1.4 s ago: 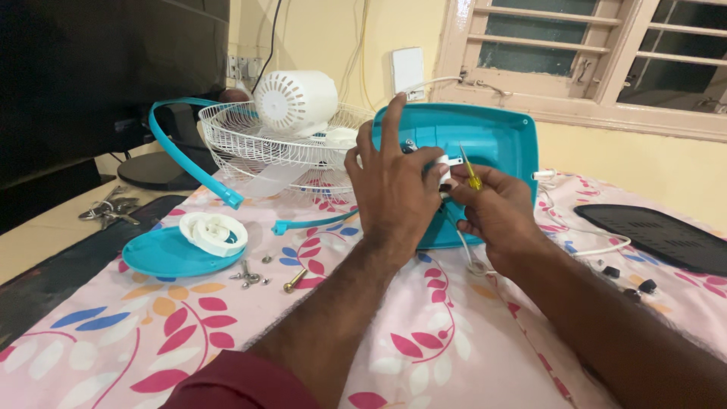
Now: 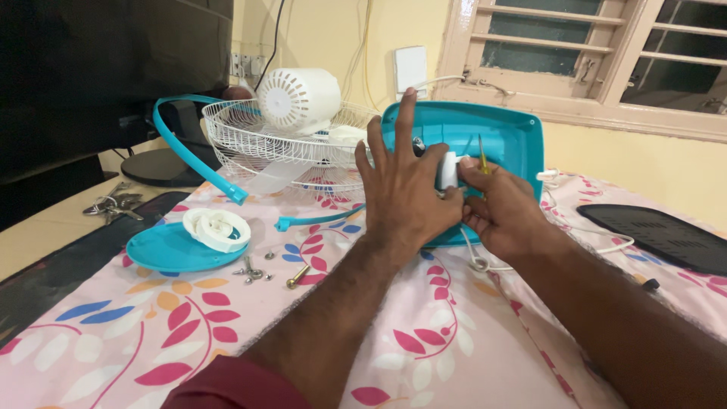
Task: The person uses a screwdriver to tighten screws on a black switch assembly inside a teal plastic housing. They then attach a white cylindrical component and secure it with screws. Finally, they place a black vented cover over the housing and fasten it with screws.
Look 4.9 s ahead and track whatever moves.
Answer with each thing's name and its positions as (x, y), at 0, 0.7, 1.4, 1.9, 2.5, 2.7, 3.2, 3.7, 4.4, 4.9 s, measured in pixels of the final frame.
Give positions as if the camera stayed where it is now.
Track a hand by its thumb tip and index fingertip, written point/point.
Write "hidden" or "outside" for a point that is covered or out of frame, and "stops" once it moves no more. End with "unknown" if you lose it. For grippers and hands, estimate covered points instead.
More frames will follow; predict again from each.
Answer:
yellow-handled screwdriver: (484, 165) (509, 177) (543, 279) stops
right hand: (466, 162)/(462, 165) (482, 186)/(490, 178) (584, 241)/(594, 243) (601, 262)/(599, 260) (597, 264)/(602, 263) (600, 234)/(613, 242) (489, 153)/(483, 152) (473, 163)/(472, 153) (472, 164)/(473, 160) (467, 160)/(473, 159)

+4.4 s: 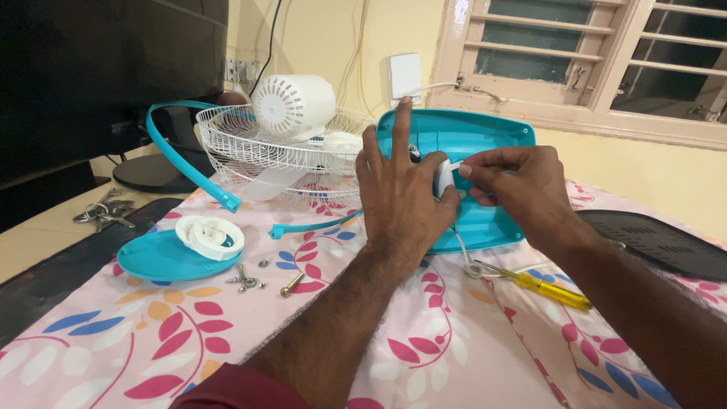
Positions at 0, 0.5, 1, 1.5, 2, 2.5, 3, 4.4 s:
right hand: (467, 171)/(468, 167) (463, 167)/(468, 166) (467, 162)/(466, 166) (458, 163)/(468, 169) (467, 161)/(469, 170) (470, 162)/(470, 165) (467, 158)/(472, 164) (466, 154)/(475, 179)

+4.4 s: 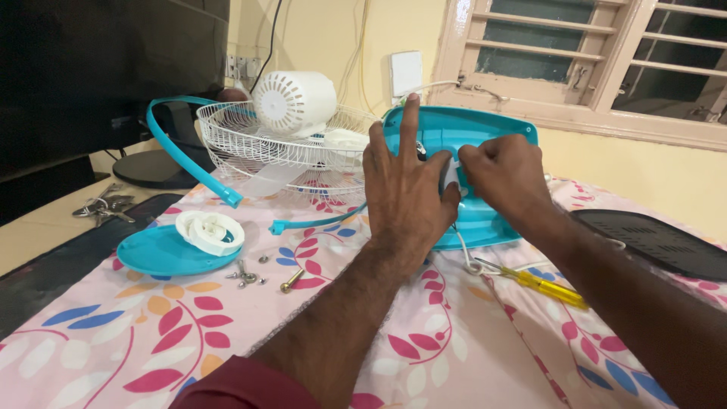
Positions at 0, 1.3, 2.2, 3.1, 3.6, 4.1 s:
yellow-handled screwdriver: (537, 283) (537, 283) (519, 166) (526, 184) (507, 162) (497, 161)
right hand: (468, 153)/(477, 178) (475, 156)/(469, 177) (525, 168)/(520, 156) (511, 176)/(519, 176) (514, 161)/(524, 172) (499, 160)/(521, 180)

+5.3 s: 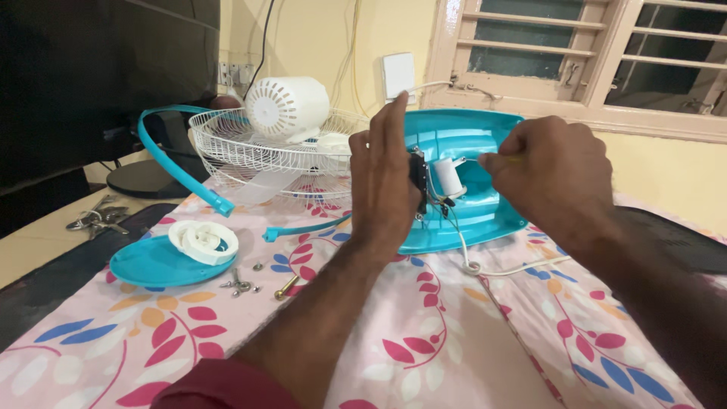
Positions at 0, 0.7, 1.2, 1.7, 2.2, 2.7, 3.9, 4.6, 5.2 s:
left hand: (404, 183)/(403, 96) (394, 185)/(384, 116) (393, 176)/(387, 113) (392, 158)/(385, 150) (396, 158)/(390, 149) (394, 156)/(388, 147) (399, 163)/(392, 141) stops
right hand: (487, 162)/(508, 168) (486, 165)/(506, 168) (498, 152)/(501, 187) (503, 170)/(516, 169) (501, 155)/(515, 185) (499, 165)/(513, 188) (499, 162)/(520, 171) (505, 172)/(514, 186) (491, 158)/(510, 185)

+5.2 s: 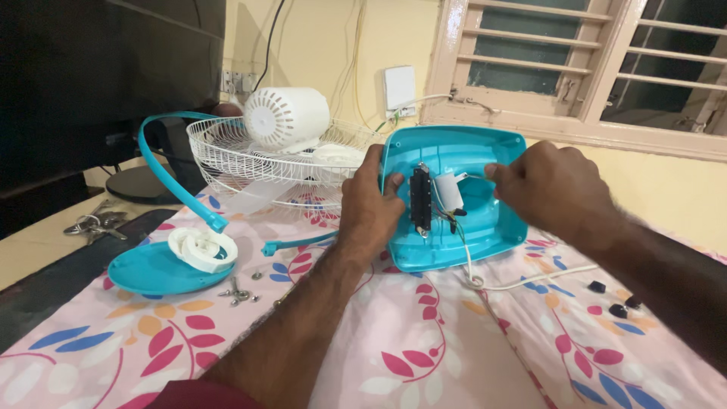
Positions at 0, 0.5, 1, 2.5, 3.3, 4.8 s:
teal plastic fan base housing: (456, 197) (453, 196) (455, 198) (488, 204) (452, 194) (446, 194)
yellow-handled screwdriver: (486, 177) (485, 176) (484, 176) (535, 245) (508, 242) (567, 200)
white knotted power cord: (476, 282) (476, 282) (476, 282) (501, 274) (474, 278) (499, 214)
left hand: (398, 178)/(391, 153) (399, 176)/(390, 152) (401, 179)/(392, 153) (430, 179)/(410, 157) (386, 174)/(380, 174) (381, 172)/(372, 167)
right hand: (487, 172)/(506, 199) (492, 177)/(511, 189) (486, 175)/(506, 189) (493, 275)/(518, 264) (466, 282)/(499, 271) (508, 219)/(544, 205)

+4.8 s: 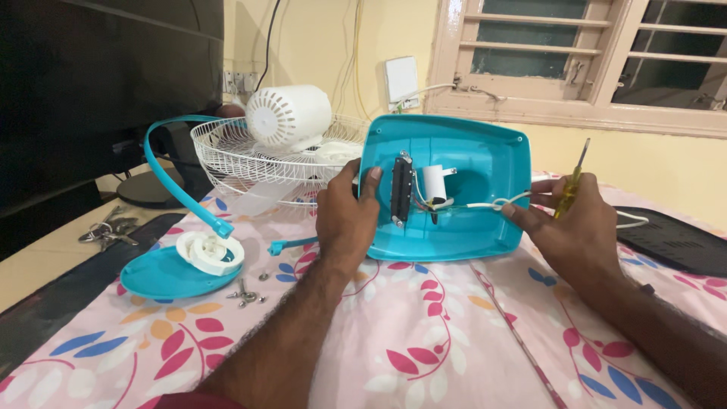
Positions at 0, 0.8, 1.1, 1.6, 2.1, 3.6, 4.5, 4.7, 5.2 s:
yellow-handled screwdriver: (570, 187) (592, 181) (574, 180) (538, 190) (527, 191) (472, 221) (463, 209) (463, 211) (468, 221)
white knotted power cord: (501, 204) (502, 203) (505, 205) (506, 201) (497, 205) (525, 192) stops
left hand: (379, 168)/(369, 163) (372, 171)/(366, 173) (376, 169)/(367, 173) (377, 170)/(370, 172) (403, 170)/(364, 172) (424, 189)/(362, 148) (384, 98)/(322, 66) (387, 109)/(327, 77) (414, 149)/(358, 114)
right hand: (510, 210)/(547, 194) (547, 203)/(574, 194) (525, 202)/(557, 191) (500, 207)/(528, 194) (481, 214)/(511, 198) (465, 222)/(473, 224) (471, 223)/(476, 222) (465, 220)/(476, 222) (470, 225)/(481, 228)

